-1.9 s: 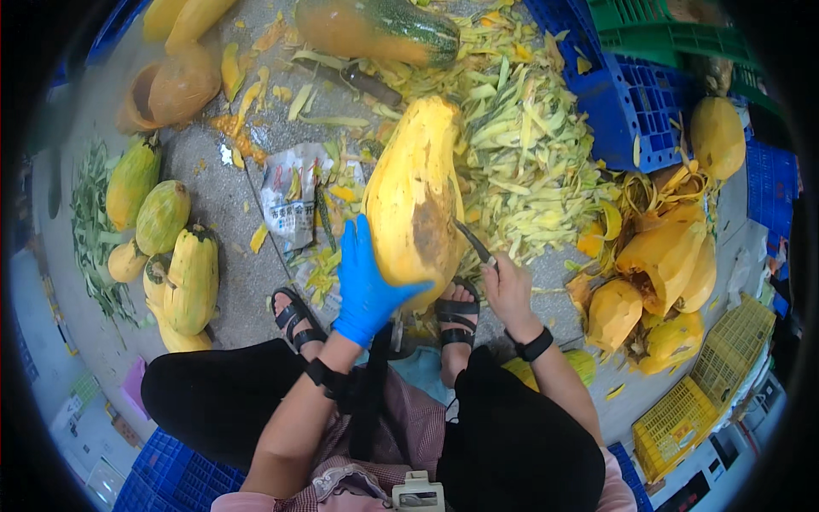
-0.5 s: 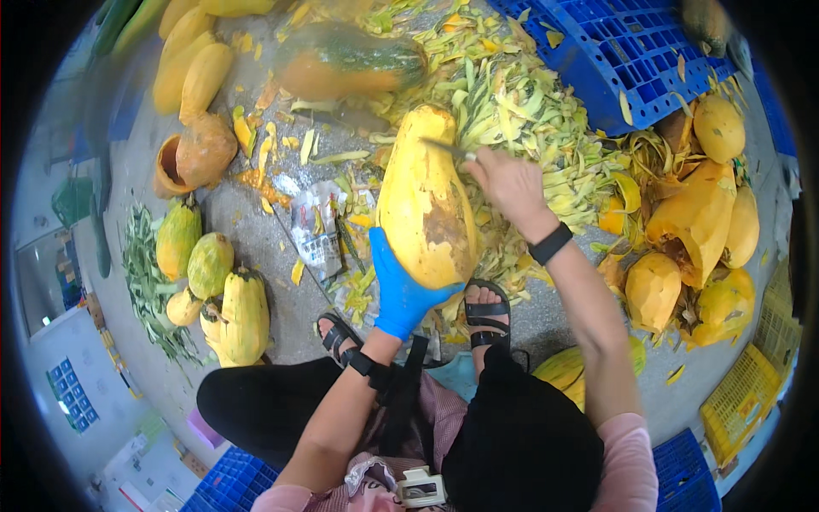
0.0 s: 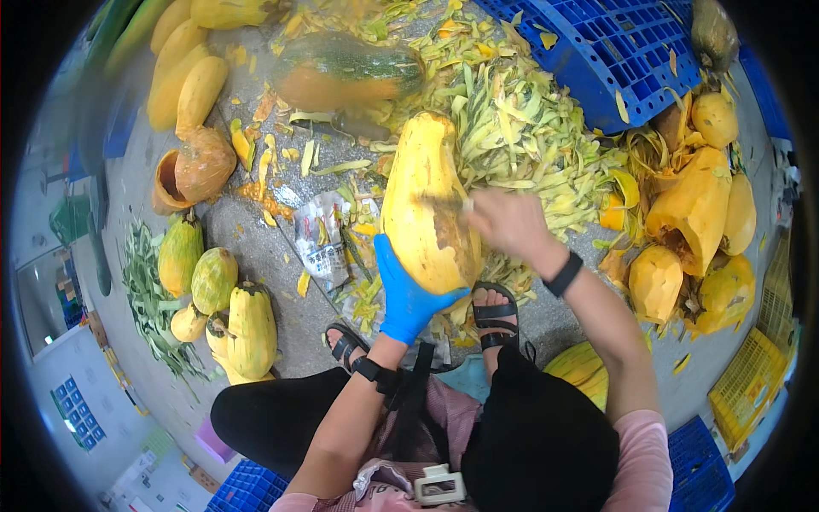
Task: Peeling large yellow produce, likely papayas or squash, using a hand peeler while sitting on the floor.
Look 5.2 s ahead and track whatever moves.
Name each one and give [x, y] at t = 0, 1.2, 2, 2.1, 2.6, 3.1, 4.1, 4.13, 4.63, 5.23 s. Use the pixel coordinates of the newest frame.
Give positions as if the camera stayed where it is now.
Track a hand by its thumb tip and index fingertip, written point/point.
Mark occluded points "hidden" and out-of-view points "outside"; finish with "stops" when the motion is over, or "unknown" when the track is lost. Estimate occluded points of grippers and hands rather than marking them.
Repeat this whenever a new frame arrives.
large yellow squash: [430, 207] [417, 213] [408, 214] [414, 210] [411, 210] [411, 205] [412, 202] [411, 204] [412, 203] [414, 198]
metal hand peeler: [450, 202] [450, 285] [445, 275] [443, 299] [431, 295] [450, 285] [436, 270] [437, 254] [435, 272] [425, 276]
left hand: [470, 287]/[397, 230] [435, 295]/[371, 223] [419, 299]/[358, 223] [424, 300]/[363, 222] [418, 298]/[361, 218] [418, 293]/[356, 217] [424, 291]/[362, 210] [424, 290]/[363, 209] [425, 290]/[363, 207] [432, 291]/[365, 211]
right hand: [468, 211]/[486, 208] [469, 287]/[483, 275] [463, 279]/[475, 271] [463, 300]/[474, 290] [451, 295]/[465, 283] [466, 289]/[478, 279] [455, 267]/[467, 261] [457, 253]/[468, 248] [457, 279]/[471, 269] [451, 281]/[470, 273]

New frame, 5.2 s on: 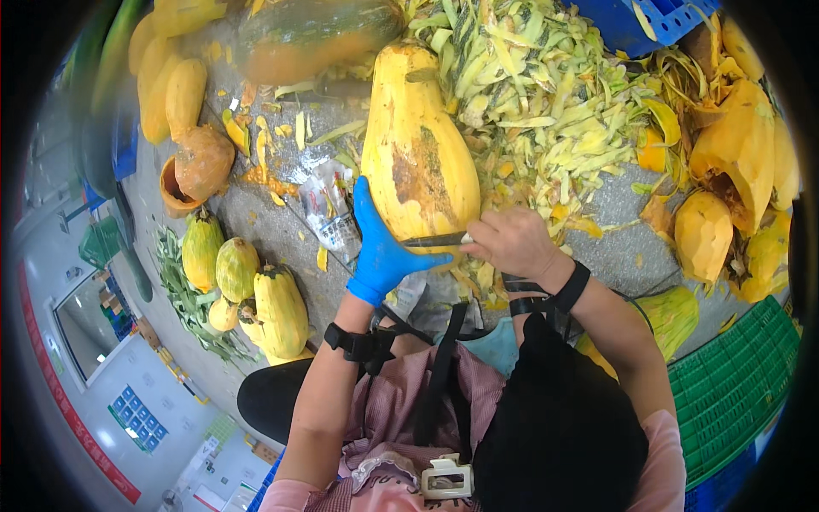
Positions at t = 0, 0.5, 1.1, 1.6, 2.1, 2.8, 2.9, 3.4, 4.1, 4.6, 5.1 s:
metal hand peeler: [440, 241] [445, 163] [439, 216] [432, 198] [433, 183] [430, 124] [448, 66] [451, 242] [428, 213] [435, 227] [435, 234]
left hand: [451, 256]/[369, 178] [459, 253]/[380, 178] [473, 246]/[389, 178] [474, 246]/[386, 181] [478, 247]/[389, 180] [465, 247]/[382, 174] [459, 249]/[378, 172] [464, 236]/[375, 188] [438, 244]/[355, 181] unknown
right hand: [470, 244]/[490, 233] [475, 169]/[494, 160] [466, 218]/[483, 204] [460, 188]/[481, 178] [461, 186]/[479, 173] [456, 131]/[482, 124] [463, 92]/[490, 89] [475, 246]/[492, 235] [460, 193]/[481, 185] [465, 229]/[480, 219] [464, 218]/[481, 211]

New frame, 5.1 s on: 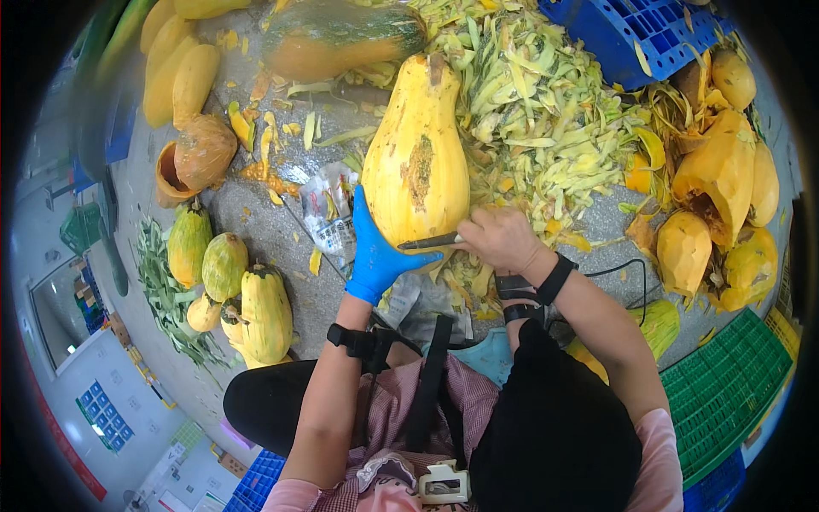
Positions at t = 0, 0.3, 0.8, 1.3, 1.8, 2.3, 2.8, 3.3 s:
large yellow squash: [416, 160] [417, 163] [426, 164] [428, 163] [423, 161] [426, 160] [421, 158] [432, 162]
metal hand peeler: [435, 241] [456, 197] [464, 128] [464, 119] [446, 141] [461, 114] [448, 124] [499, 217]
left hand: [438, 252]/[364, 185] [448, 257]/[370, 189] [455, 255]/[376, 191] [457, 253]/[380, 192] [453, 253]/[378, 191] [455, 253]/[378, 188] [450, 255]/[375, 190] [474, 246]/[393, 196]
right hand: [463, 227]/[480, 220] [480, 202]/[496, 201] [486, 154]/[503, 152] [484, 143]/[501, 147] [474, 158]/[491, 157] [476, 147]/[495, 145] [472, 137]/[491, 142] [502, 233]/[510, 235]

